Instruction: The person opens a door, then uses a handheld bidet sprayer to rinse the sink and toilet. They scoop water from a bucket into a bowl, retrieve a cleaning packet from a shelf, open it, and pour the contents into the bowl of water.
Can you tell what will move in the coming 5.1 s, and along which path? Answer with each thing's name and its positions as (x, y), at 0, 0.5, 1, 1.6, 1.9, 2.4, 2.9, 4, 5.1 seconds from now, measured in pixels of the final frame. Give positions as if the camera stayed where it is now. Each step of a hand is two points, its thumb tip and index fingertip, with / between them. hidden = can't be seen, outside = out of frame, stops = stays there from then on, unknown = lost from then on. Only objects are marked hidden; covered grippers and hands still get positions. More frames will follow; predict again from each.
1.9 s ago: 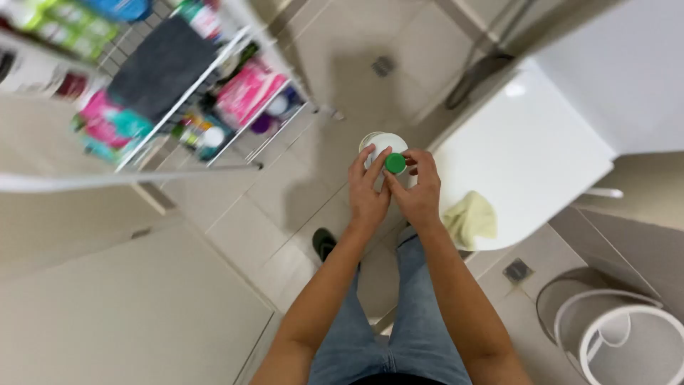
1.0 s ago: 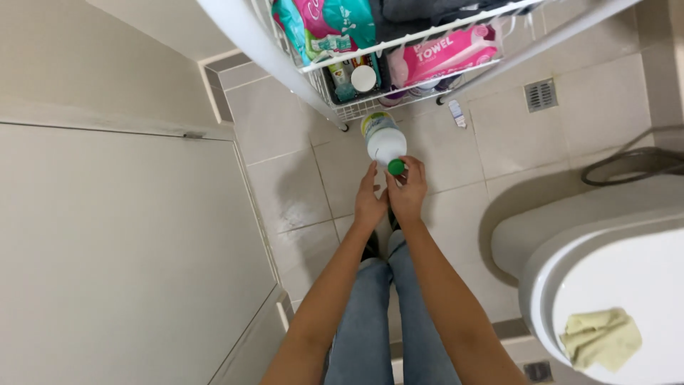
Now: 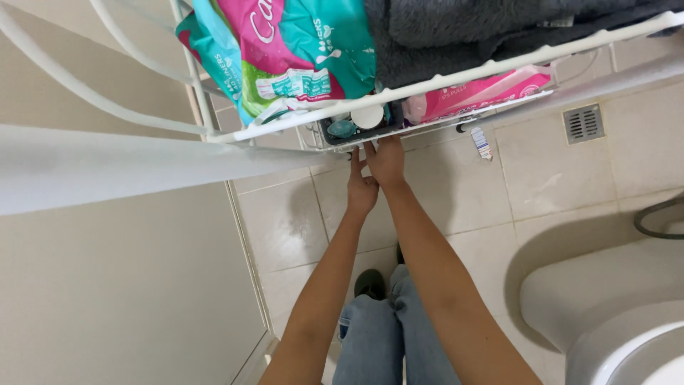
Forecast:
small red and white wrapper: (481, 143) (481, 143) (481, 143) (481, 143) (481, 143) (481, 143) (517, 174) outside outside
left hand: (369, 179)/(353, 148) (382, 178)/(362, 155) (426, 222)/(411, 196) (453, 209)/(446, 186) (447, 188)/(443, 169) (438, 178)/(436, 168) (474, 190)/(471, 171) outside outside
right hand: (366, 138)/(375, 133) (379, 147)/(389, 134) (462, 220)/(469, 216) (497, 218)/(501, 213) (485, 183)/(490, 180) (467, 171)/(472, 162) (527, 190)/(524, 193) outside outside

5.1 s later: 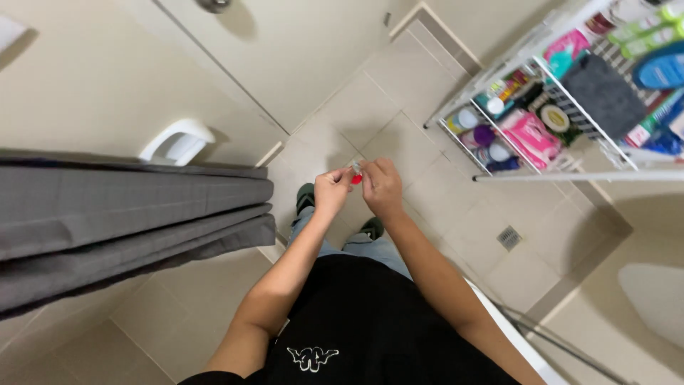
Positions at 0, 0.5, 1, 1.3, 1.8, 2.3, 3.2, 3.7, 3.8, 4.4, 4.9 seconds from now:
small red and white wrapper: (356, 174) (290, 143) (268, 135) (266, 140) (288, 150) (292, 145) (316, 144) (323, 169) (320, 173) (296, 91) (324, 138)
beige door with metal knob: (294, 48) (294, 48) (294, 48) outside (275, 2) (289, 4) (406, 53) (416, 70) stops
left hand: (351, 172)/(355, 173) (276, 147)/(283, 146) (235, 131)/(238, 136) (223, 144)/(227, 136) (241, 153)/(247, 146) (248, 144)/(252, 137) (279, 131)/(276, 126) (293, 146)/(295, 150) (291, 148)/(296, 156) (282, 124)/(281, 129) (280, 157)/(288, 158)
right hand: (362, 168)/(359, 166) (277, 149)/(267, 139) (242, 110)/(242, 91) (193, 1)/outside outside (249, 12)/(257, 4) (330, 135)/(327, 156) (311, 144)/(316, 142) (311, 145)/(313, 142) (338, 177)/(344, 177) (345, 167)/(353, 164)

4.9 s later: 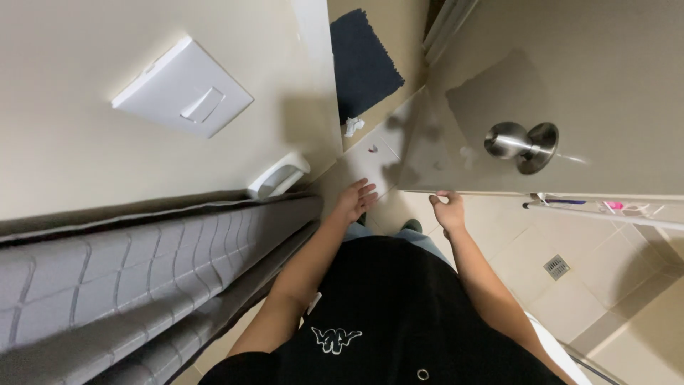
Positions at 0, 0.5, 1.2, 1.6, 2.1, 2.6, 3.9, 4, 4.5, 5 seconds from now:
small red and white wrapper: (373, 149) (373, 149) (373, 149) (373, 149) (376, 154) (348, 121) (353, 125) (353, 125) hidden hidden
beige door with metal knob: (540, 118) (536, 115) (510, 178) (510, 178) (510, 178) (510, 178) (607, 83) (605, 85) (560, 78) (461, 54)
left hand: (362, 180)/(366, 180) (363, 186)/(367, 184) (373, 165)/(373, 166) (366, 166)/(365, 165) (365, 176)/(364, 174) (363, 167)/(364, 166) (399, 177)/(398, 177) (401, 180)/(397, 180) (409, 188)/(410, 182) (390, 173)/(391, 167)
right hand: (431, 196)/(438, 193) (450, 177)/(442, 192) (412, 200)/(412, 206) (400, 179)/(403, 182) (376, 167)/(379, 158) (352, 145)/(352, 134) (498, 199)/(527, 201) (498, 199)/(522, 199) (458, 200)/(465, 193) (452, 147)/(486, 129)

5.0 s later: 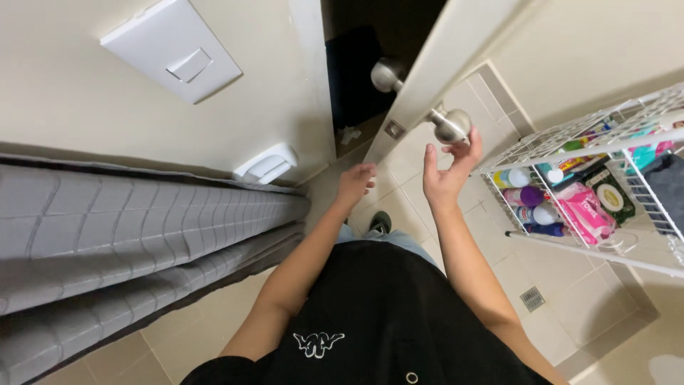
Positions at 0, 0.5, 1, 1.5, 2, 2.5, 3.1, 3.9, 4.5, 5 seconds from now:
beige door with metal knob: (454, 70) (409, 43) (399, 30) (398, 24) (398, 29) (389, 47) stops
left hand: (371, 172)/(373, 167) (354, 118)/(359, 109) (343, 99)/(350, 91) (341, 92)/(346, 82) (340, 120)/(328, 102) (349, 123)/(344, 101) (373, 151)/(379, 145) (539, 292)/(526, 296) (601, 304)/(597, 305) (653, 345)/(625, 327)
right hand: (430, 148)/(463, 133) (377, 87)/(403, 71) (376, 60)/(380, 77) (372, 50)/(373, 71) (356, 52)/(382, 49) (356, 69)/(396, 41) (361, 81)/(399, 40) (531, 297)/(519, 291) (580, 303)/(572, 298) (590, 358)/(582, 352)

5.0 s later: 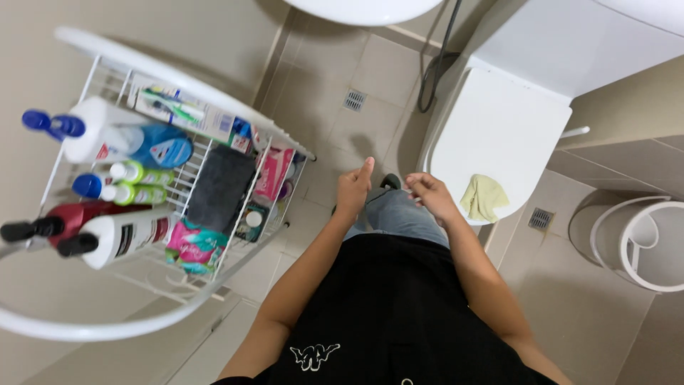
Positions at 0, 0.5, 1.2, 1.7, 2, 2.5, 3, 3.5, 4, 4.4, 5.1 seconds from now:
left hand: (369, 161)/(368, 190) (395, 70)/(399, 83) outside outside outside outside outside outside outside outside outside
right hand: (409, 179)/(407, 179) (446, 102)/(441, 104) (470, 10)/(470, 6) outside outside outside outside outside outside outside outside

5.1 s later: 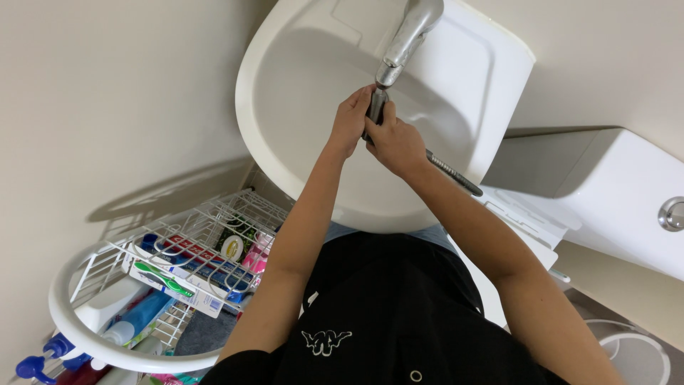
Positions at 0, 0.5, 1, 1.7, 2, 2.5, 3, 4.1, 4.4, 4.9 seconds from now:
handheld bidet sprayer with hose: (376, 111) (375, 109) (376, 109) (404, 134) (403, 140) (407, 144) (408, 144) (389, 140) (386, 133) (380, 122)
left hand: (369, 85)/(378, 85) (368, 85)/(380, 83) (370, 86)/(384, 86) (409, 102)/(414, 106) (405, 109)/(414, 115) (404, 118)/(414, 127) (404, 117)/(414, 127) (382, 108)/(399, 112) (379, 100)/(397, 108) (376, 89)/(391, 100)
right hand: (374, 137)/(371, 117) (375, 135)/(368, 112) (375, 138)/(368, 113) (394, 151)/(414, 129) (399, 158)/(417, 138) (395, 164)/(407, 150) (397, 161)/(408, 150) (387, 158)/(399, 145) (383, 153)/(395, 138) (378, 147)/(392, 131)

